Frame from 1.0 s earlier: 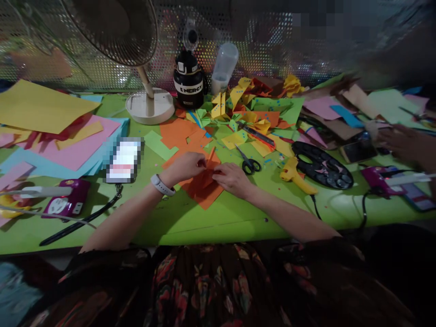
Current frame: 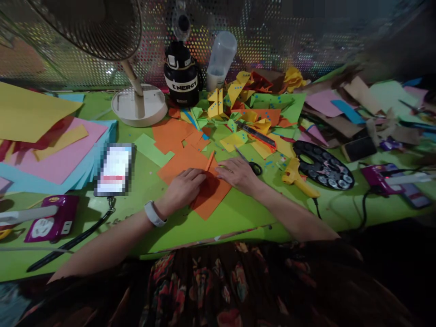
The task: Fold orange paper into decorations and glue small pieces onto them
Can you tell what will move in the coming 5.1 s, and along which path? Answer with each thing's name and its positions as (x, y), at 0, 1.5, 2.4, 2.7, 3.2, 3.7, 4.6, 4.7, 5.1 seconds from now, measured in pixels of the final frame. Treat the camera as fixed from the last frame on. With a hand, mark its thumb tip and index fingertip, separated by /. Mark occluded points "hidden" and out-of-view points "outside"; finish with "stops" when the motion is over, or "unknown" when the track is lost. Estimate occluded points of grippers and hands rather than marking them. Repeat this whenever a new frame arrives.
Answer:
left hand: (198, 183)/(207, 178) (204, 189)/(210, 182) (205, 189)/(210, 183) (203, 184)/(209, 176) (204, 184)/(209, 177) (206, 188)/(210, 184) (210, 189)/(210, 182) (214, 192)/(211, 182) (218, 197)/(215, 178)
right hand: (217, 175)/(214, 170) (224, 192)/(217, 177) (222, 174)/(214, 176) (221, 175)/(213, 178) (218, 177)/(210, 177) (217, 178)/(215, 175) (219, 172)/(220, 174) stops

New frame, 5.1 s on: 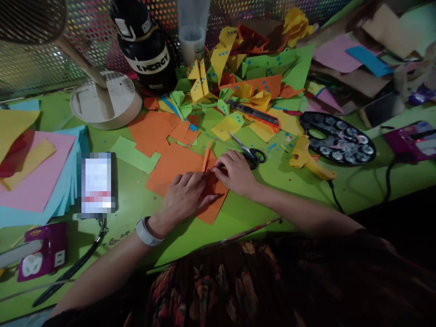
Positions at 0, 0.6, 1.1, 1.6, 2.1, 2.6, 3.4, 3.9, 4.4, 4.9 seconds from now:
left hand: (218, 198)/(211, 175) (218, 196)/(209, 179) (218, 194)/(210, 177) (214, 190)/(207, 180) (214, 190)/(206, 176) (205, 169)/(195, 170) (203, 173)/(197, 172) (200, 182)/(201, 170) (199, 180)/(196, 164) (203, 179)/(197, 171)
right hand: (215, 168)/(216, 168) (216, 164)/(220, 165) (213, 170)/(222, 174) (210, 172)/(222, 176) (212, 170)/(223, 174) (213, 171)/(223, 176) (214, 169)/(224, 177) (213, 168)/(223, 174) (203, 170)/(218, 172) (212, 176)/(218, 177)

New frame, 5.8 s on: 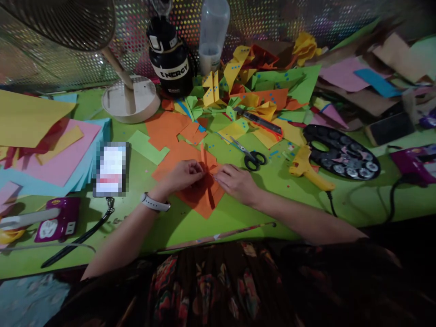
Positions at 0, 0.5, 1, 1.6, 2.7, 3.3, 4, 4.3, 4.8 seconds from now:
right hand: (217, 177)/(216, 179) (219, 182)/(216, 184) (221, 182)/(218, 184) (221, 182)/(219, 183) (214, 179)/(225, 188) stops

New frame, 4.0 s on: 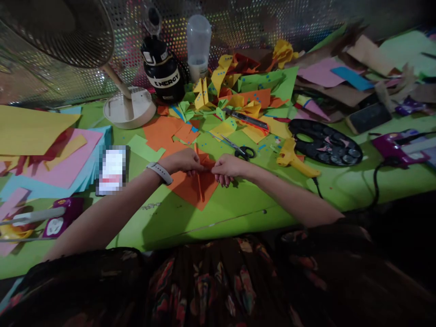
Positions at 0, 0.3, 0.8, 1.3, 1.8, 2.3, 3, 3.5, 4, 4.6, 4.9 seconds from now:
folded orange paper decoration: (202, 172) (201, 172) (201, 171) (199, 167) (197, 160) (198, 164) (197, 141) (188, 152) (190, 155) (187, 152) (186, 152)
left hand: (208, 172)/(197, 173) (203, 171)/(194, 171) (199, 170)/(191, 167) (200, 155)/(190, 158) (191, 148)/(187, 160) (198, 165)/(196, 172) (166, 137)/(178, 152) (192, 153)/(199, 155) (194, 157)/(197, 160) (195, 155)/(201, 159) (196, 156)/(203, 154)
right hand: (211, 175)/(217, 181) (212, 175)/(217, 181) (211, 175)/(216, 180) (205, 173)/(211, 169) (208, 161)/(207, 162) (215, 151)/(212, 149) (205, 163)/(210, 156) (201, 173)/(202, 170) (204, 177)/(195, 177) (202, 169)/(202, 171) (203, 163)/(207, 166)

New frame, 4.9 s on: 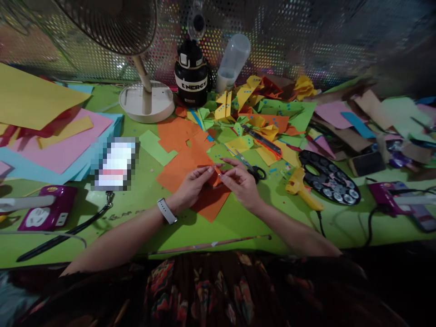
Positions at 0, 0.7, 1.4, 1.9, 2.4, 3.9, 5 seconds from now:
left hand: (217, 169)/(221, 167) (220, 174)/(223, 172) (221, 176)/(221, 176) (220, 173)/(216, 183) (220, 174)/(218, 177) stops

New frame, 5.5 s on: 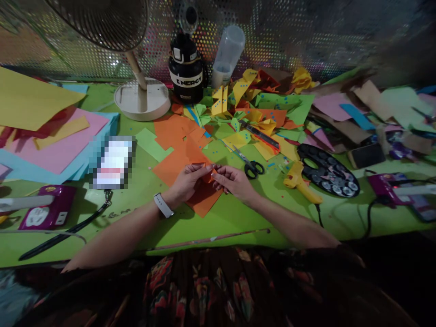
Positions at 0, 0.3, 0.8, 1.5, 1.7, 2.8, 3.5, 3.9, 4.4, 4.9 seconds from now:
folded orange paper decoration: (200, 159) (197, 157) (196, 158) (199, 160) (195, 158) (203, 163) (198, 161) (199, 161) (199, 157) (229, 154)
right hand: (211, 176)/(215, 178) (219, 173)/(222, 172) (223, 175)/(219, 172) (224, 181)/(217, 175) (224, 176)/(216, 174) (217, 178)/(217, 183) (214, 175)/(215, 181) (210, 180)/(214, 185) (217, 175)/(222, 182) (233, 159)/(235, 164)

